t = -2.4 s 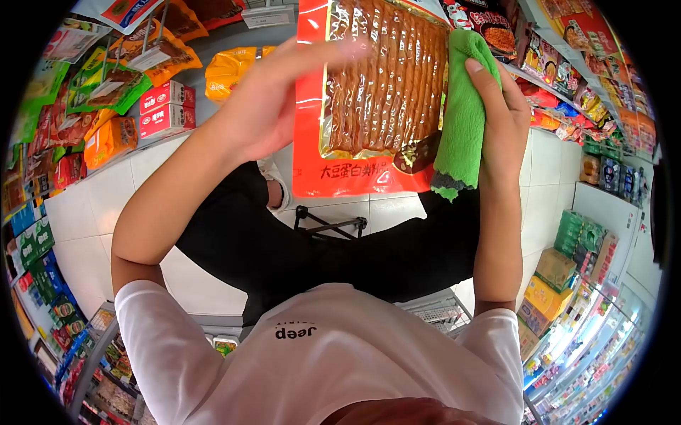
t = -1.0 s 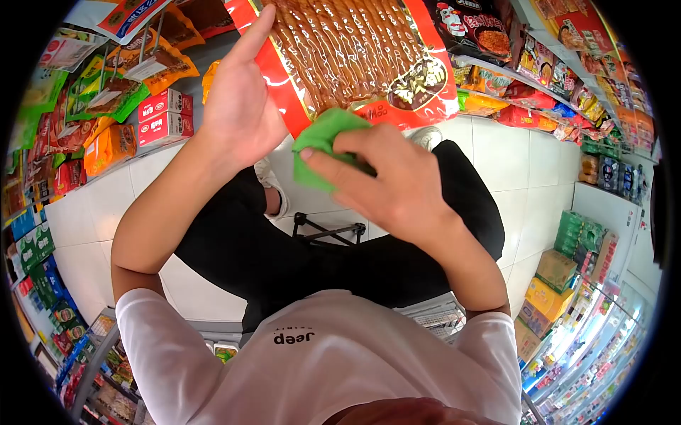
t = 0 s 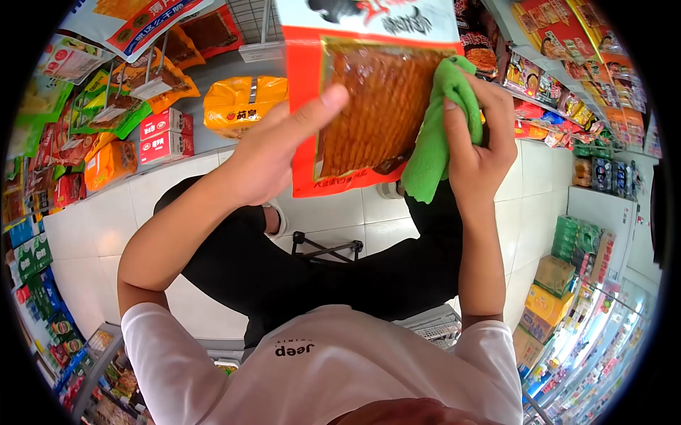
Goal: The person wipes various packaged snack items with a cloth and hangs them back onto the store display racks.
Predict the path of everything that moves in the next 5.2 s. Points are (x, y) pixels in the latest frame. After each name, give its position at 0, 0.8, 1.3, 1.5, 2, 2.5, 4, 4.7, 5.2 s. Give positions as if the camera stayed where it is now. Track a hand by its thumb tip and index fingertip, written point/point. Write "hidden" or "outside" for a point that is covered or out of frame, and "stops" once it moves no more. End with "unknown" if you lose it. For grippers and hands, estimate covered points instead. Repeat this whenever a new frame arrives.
red and white spicy strip packet: (372, 93) (365, 87) (402, 116) (425, 121) (418, 127) (356, 115) (369, 131) (371, 133) (360, 133)
green cleaning cloth: (438, 127) (365, 150) (414, 214) (442, 222) (467, 226) (488, 131) (427, 132) (450, 132) (397, 125)
left hand: (334, 79)/(368, 85) (287, 46)/(360, 65) (374, 147)/(400, 95) (372, 149)/(396, 104) (375, 120)/(366, 86) (351, 101)/(345, 78) (352, 161)/(353, 119) (356, 158)/(356, 112) (353, 166)/(367, 120)
right hand: (447, 106)/(458, 73) (366, 176)/(358, 135) (431, 123)/(412, 96) (453, 115)/(422, 90) (448, 111)/(422, 94) (510, 106)/(518, 88) (426, 121)/(426, 88) (452, 110)/(455, 82) (393, 128)/(386, 90)

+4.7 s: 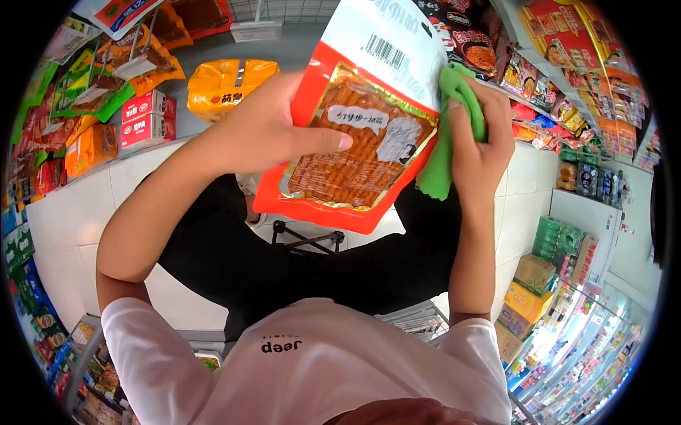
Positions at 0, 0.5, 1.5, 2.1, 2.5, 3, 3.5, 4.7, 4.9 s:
red and white spicy strip packet: (367, 122) (355, 122) (369, 98) (378, 99) (368, 112) (359, 94) (357, 100) (337, 78) (352, 116)
green cleaning cloth: (449, 127) (396, 116) (426, 118) (447, 118) (405, 122) (330, 155) (417, 125) (356, 147) (442, 128)
left hand: (350, 147)/(352, 99) (346, 156)/(362, 109) (347, 140)/(360, 87) (335, 144)/(353, 93) (342, 76)/(360, 82) (324, 47)/(346, 64) (331, 43)/(343, 60) (279, 19)/(300, 22) (317, 37)/(331, 56)
right hand: (453, 105)/(459, 76) (390, 119)/(389, 78) (421, 115)/(427, 76) (443, 125)/(454, 88) (395, 142)/(401, 101) (339, 190)/(321, 157) (411, 121)/(413, 82) (363, 185)/(347, 148) (435, 122)/(447, 84)

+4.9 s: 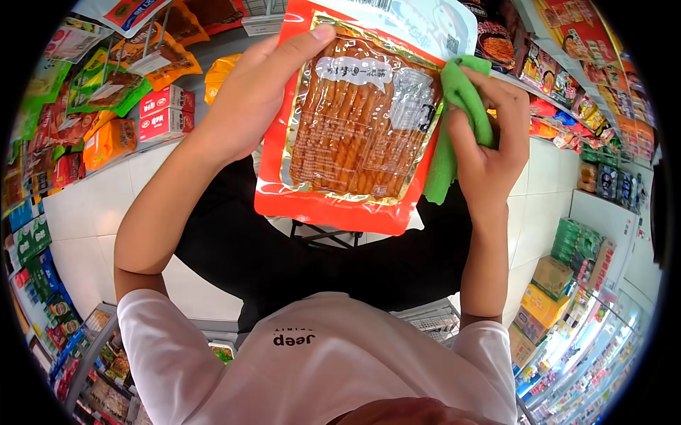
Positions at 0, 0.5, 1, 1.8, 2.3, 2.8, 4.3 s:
red and white spicy strip packet: (364, 106) (317, 49) (347, 34) (392, 118) (265, 108) (215, 84) (233, 26)
green cleaning cloth: (458, 119) (387, 150) (402, 151) (411, 240) (377, 146) (361, 143) (365, 140)
left hand: (323, 27)/(341, 46) outside/(285, 7) (328, 33)/(349, 42) (369, 154)/(349, 46) (240, 112)/(246, 98) (199, 99)/(202, 84) (202, 17)/(210, 9)
right hand: (451, 112)/(461, 73) (385, 167)/(377, 133) (415, 117)/(415, 82) (433, 171)/(436, 138) (387, 154)/(372, 130) (373, 160)/(355, 132) (378, 152)/(357, 125)

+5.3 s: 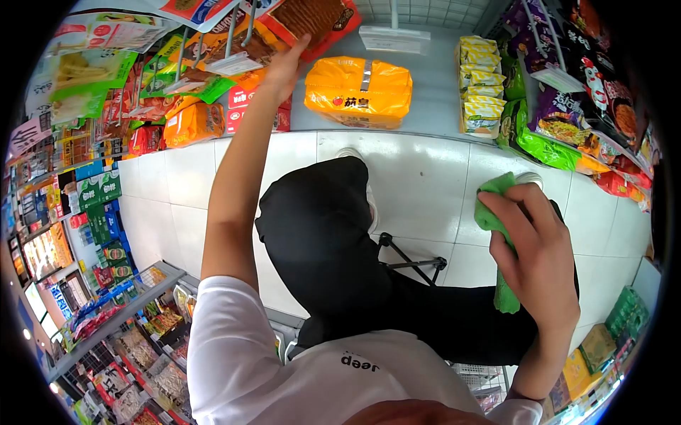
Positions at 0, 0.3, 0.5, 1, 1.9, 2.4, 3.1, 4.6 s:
red and white spicy strip packet: (311, 16) (304, 4) stops
green cleaning cloth: (496, 223) (498, 240) (504, 253) (507, 266) (504, 214) (370, 88) (164, 159) (147, 188)
orange tofu skewer packet: (243, 53) (243, 53) (243, 53) (231, 80) (184, 232) (93, 319) (176, 214) (151, 215)
left hand: (306, 37)/(305, 39) (264, 65)/(257, 72) (221, 69)/(204, 79) (226, 75)/(218, 71) (178, 225)/(184, 208) (89, 259)/(91, 221) (179, 170)/(190, 133) (154, 201)/(155, 180)
right hand: (501, 233)/(492, 200) (501, 249)/(496, 220) (503, 256)/(501, 231) (506, 247)/(502, 220) (504, 183)/(505, 157) (365, 21)/outside (198, 176)/(143, 161) (157, 194)/(135, 182)

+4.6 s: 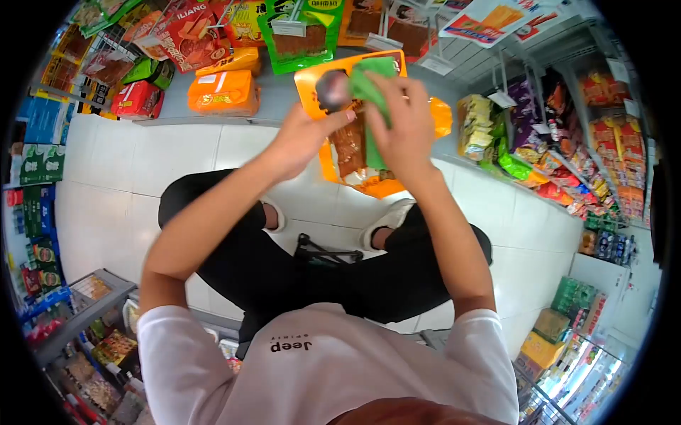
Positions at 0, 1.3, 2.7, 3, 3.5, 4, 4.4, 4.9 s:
green cleaning cloth: (375, 96) (385, 115) (357, 112) (331, 135) (341, 140) (335, 138) (340, 139) (357, 139)
orange tofu skewer packet: (353, 125) (350, 145) (351, 148) (351, 124) (340, 113) (345, 109) (336, 102) (338, 102)
left hand: (353, 115)/(357, 96) (348, 145)/(348, 123) (337, 135)/(344, 131) (312, 109)/(340, 114) (295, 100)/(322, 98) (321, 107)/(338, 117) (313, 97)/(335, 103) (309, 92)/(328, 99)
right hand: (368, 109)/(367, 81) (384, 117)/(385, 92) (362, 134)/(353, 108) (345, 160)/(329, 136) (352, 163)/(341, 140) (349, 160)/(335, 141) (354, 160)/(343, 145) (371, 157)/(352, 139)

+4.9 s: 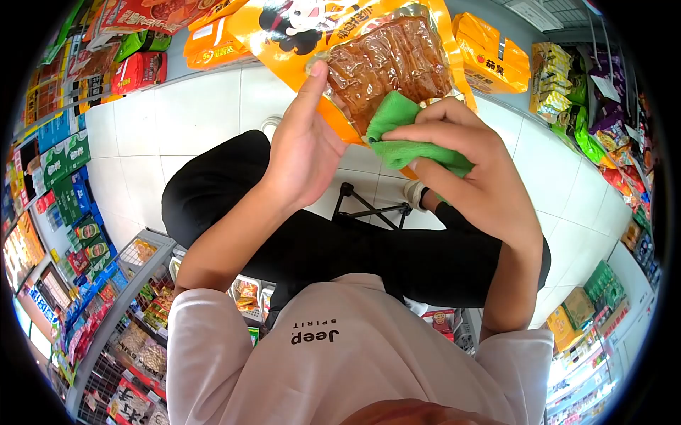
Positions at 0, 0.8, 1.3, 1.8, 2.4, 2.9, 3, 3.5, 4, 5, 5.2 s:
green cleaning cloth: (406, 136) (400, 109) (439, 117) (442, 109) (436, 122) (353, 155) (356, 155) (384, 145) (438, 137) (449, 133) (451, 130)
orange tofu skewer packet: (372, 66) (384, 94) (381, 93) (386, 108) (366, 90) (367, 90) (371, 91) (352, 85) (355, 86) (379, 104) (381, 106)
left hand: (316, 58)/(357, 55) (351, 86)/(385, 95) (335, 73)/(377, 80) (336, 84)/(378, 96) (313, 74)/(354, 80) (308, 79)/(354, 84) (312, 77)/(357, 81) (292, 78)/(336, 76) (290, 74)/(331, 71) (316, 76)/(359, 78) (338, 82)/(372, 87)
right hand: (427, 167)/(398, 139) (411, 136)/(398, 107) (440, 110)/(438, 72) (441, 116)/(440, 84) (436, 129)/(429, 98) (371, 184)/(351, 170) (375, 183)/(360, 169) (401, 173)/(385, 149) (441, 126)/(441, 101) (449, 109)/(455, 82) (451, 108)/(456, 80)

